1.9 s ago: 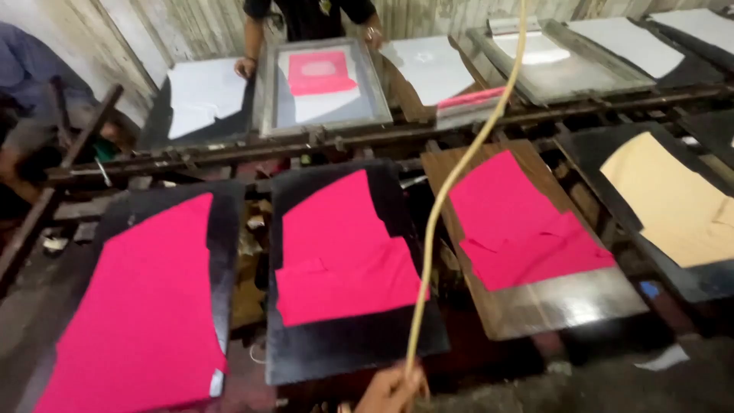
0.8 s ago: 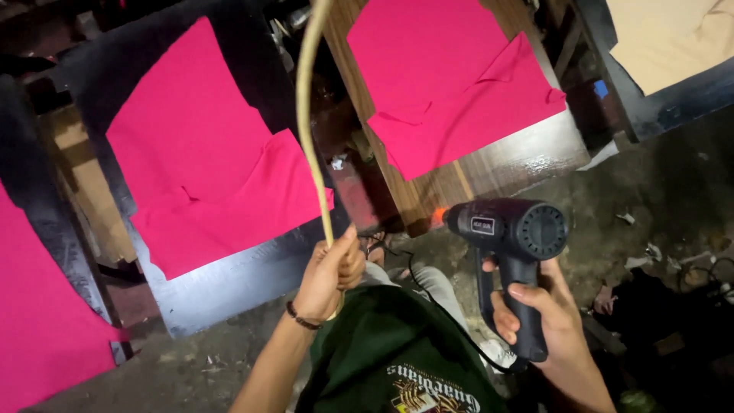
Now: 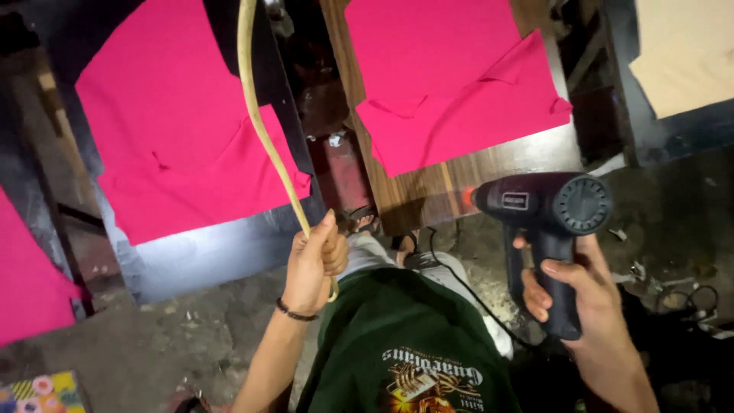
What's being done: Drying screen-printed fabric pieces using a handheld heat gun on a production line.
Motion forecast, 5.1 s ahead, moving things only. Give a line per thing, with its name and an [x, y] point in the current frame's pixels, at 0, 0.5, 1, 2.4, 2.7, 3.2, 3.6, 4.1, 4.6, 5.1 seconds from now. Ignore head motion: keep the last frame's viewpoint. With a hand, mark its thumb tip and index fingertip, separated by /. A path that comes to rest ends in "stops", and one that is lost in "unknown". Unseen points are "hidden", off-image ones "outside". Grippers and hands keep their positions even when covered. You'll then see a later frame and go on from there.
black heat gun: [548, 220] [607, 201] [687, 193] [610, 191] [589, 192] [554, 197] [530, 197] [494, 206] [463, 221] [475, 238]
thick yellowish cable: [257, 126] [289, 141] [308, 154] [258, 202] [249, 202] [246, 208] [241, 211] [235, 213] [236, 213] [248, 201]
left hand: [328, 214]/[315, 253] [369, 221]/[361, 260] [392, 227]/[388, 266] [344, 260]/[343, 300] [335, 263]/[333, 302] [325, 266]/[324, 306] [317, 271]/[316, 311] [309, 275]/[306, 316] [303, 275]/[302, 316] [313, 267]/[308, 307]
right hand: [544, 265]/[550, 220] [608, 250]/[606, 206] [688, 240]/[691, 192] [619, 238]/[615, 193] [598, 237]/[591, 194] [564, 240]/[553, 192] [541, 242]/[534, 192] [507, 247]/[497, 207] [476, 265]/[462, 213] [486, 280]/[475, 230]

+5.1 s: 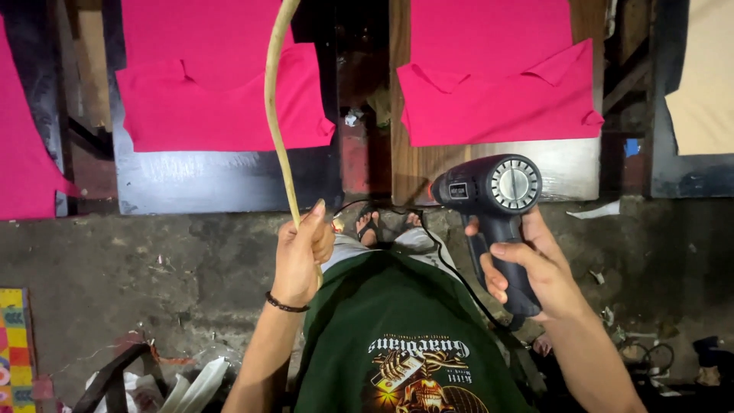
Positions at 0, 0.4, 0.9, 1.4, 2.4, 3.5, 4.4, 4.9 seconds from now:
black heat gun: [493, 206] [544, 203] [591, 203] [634, 203] [683, 202] [575, 186] [501, 196] [493, 212]
thick yellowish cable: [273, 120] [304, 108] [342, 105] [377, 96] [406, 95] [326, 105] [293, 116] [293, 117]
left hand: [320, 206]/[305, 245] [353, 195]/[337, 234] [391, 192]/[374, 232] [425, 191]/[407, 230] [454, 187]/[432, 225] [374, 191]/[354, 230] [333, 202]/[309, 238] [335, 203]/[311, 241]
right hand: [495, 249]/[494, 199] [543, 246]/[545, 191] [590, 246]/[591, 185] [633, 247]/[631, 196] [684, 248]/[680, 205] [577, 233]/[571, 183] [504, 242]/[500, 202] [492, 256]/[493, 215]

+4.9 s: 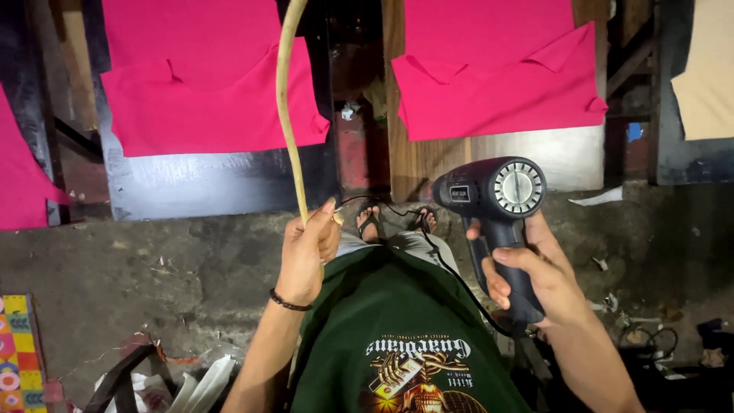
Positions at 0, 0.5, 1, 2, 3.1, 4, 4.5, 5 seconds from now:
black heat gun: [495, 209] [530, 212] [589, 210] outside outside outside outside outside
thick yellowish cable: [284, 117] [311, 120] [352, 116] [545, 120] [682, 53] outside outside outside
left hand: [331, 205]/[309, 245] [356, 203]/[333, 243] [400, 203]/[378, 242] [586, 232]/[550, 263] [708, 187]/[676, 213] outside/[729, 210] outside outside
right hand: [496, 255]/[496, 212] [530, 257]/[527, 211] [591, 257]/[586, 206] outside outside outside outside outside

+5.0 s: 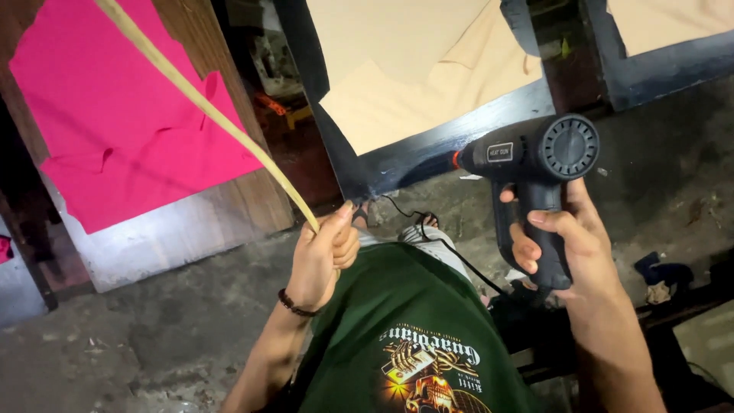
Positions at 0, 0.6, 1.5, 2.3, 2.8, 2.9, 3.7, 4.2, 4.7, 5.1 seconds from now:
black heat gun: [536, 170] [619, 142] [610, 135] [558, 151] [524, 160] [518, 160] [473, 169] [448, 179] [419, 190] [452, 165]
thick yellowish cable: [218, 117] [253, 119] [245, 118] [220, 126] [208, 129] [203, 128] [181, 121] [176, 120] [168, 116] [172, 109]
left hand: [348, 205]/[326, 250] [383, 191]/[373, 238] [370, 187]/[359, 233] [336, 195]/[321, 240] [318, 196]/[305, 242] [314, 195]/[301, 242] [288, 190]/[273, 234] [281, 190]/[266, 234] [278, 189]/[263, 231] [285, 185]/[270, 227]
right hand: [532, 219]/[535, 166] [617, 193]/[623, 136] [610, 186]/[613, 133] [558, 202]/[561, 146] [525, 210]/[529, 151] [519, 209]/[523, 152] [473, 218]/[477, 157] [449, 230]/[451, 177] [421, 239]/[422, 197] [452, 216]/[455, 161]

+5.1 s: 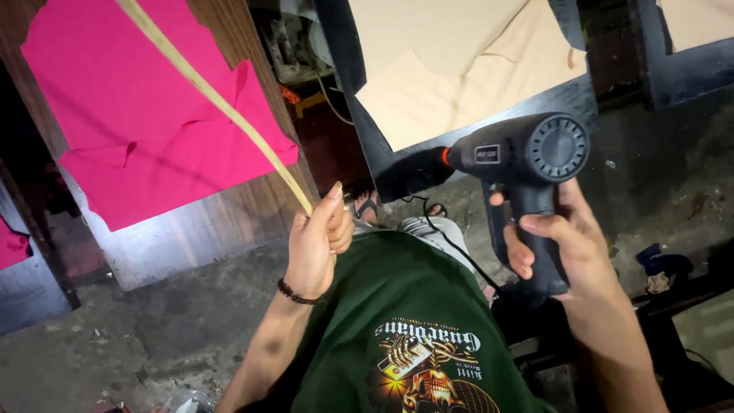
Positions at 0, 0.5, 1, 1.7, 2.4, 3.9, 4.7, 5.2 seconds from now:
black heat gun: [524, 170] [580, 147] [634, 135] [678, 128] [631, 134] [477, 215] outside outside
thick yellowish cable: [224, 107] [246, 98] [273, 88] [294, 91] [272, 92] [231, 96] [371, 69] [636, 110]
left hand: [337, 188]/[322, 232] [357, 180]/[341, 225] [387, 170]/[368, 215] [407, 171]/[392, 218] [387, 170]/[369, 216] [348, 182]/[330, 225] [516, 200]/[472, 229] [723, 191]/[690, 228]
right hand: [523, 223]/[526, 165] [577, 200]/[585, 139] [630, 187]/[636, 121] [671, 181]/[681, 122] [627, 187]/[633, 123] [480, 262]/[472, 211] outside outside

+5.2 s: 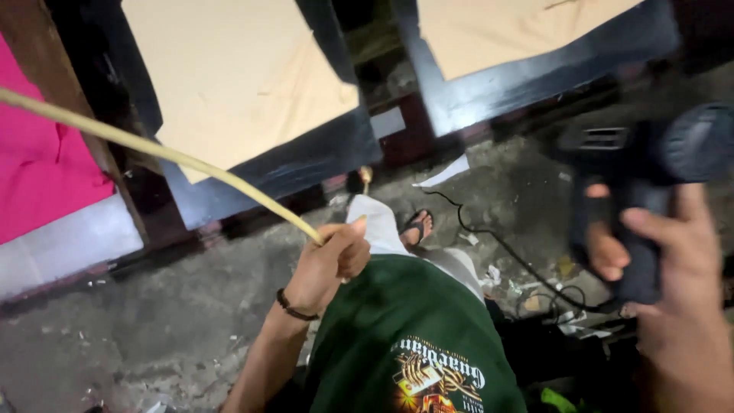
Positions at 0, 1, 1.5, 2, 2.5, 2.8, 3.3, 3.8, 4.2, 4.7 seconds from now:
black heat gun: [642, 168] [618, 61] [678, 42] outside outside outside outside outside [700, 13] [642, 33]
thick yellowish cable: [172, 155] [245, 44] [278, 38] [319, 42] [348, 61] [363, 90] [318, 103] [275, 109] [256, 116] [236, 120]
left hand: [359, 221]/[331, 257] [411, 117]/[387, 156] [437, 105]/[419, 149] [476, 102]/[457, 147] [498, 114]/[485, 159] [510, 134]/[501, 176] [473, 148]/[465, 189] [436, 157]/[427, 201] [418, 166]/[409, 209] [399, 172]/[390, 215]
right hand: [624, 218]/[641, 156] [608, 116]/[617, 61] [672, 96]/[682, 42] outside outside outside outside outside [704, 72]/[706, 9] [650, 85]/[648, 27]

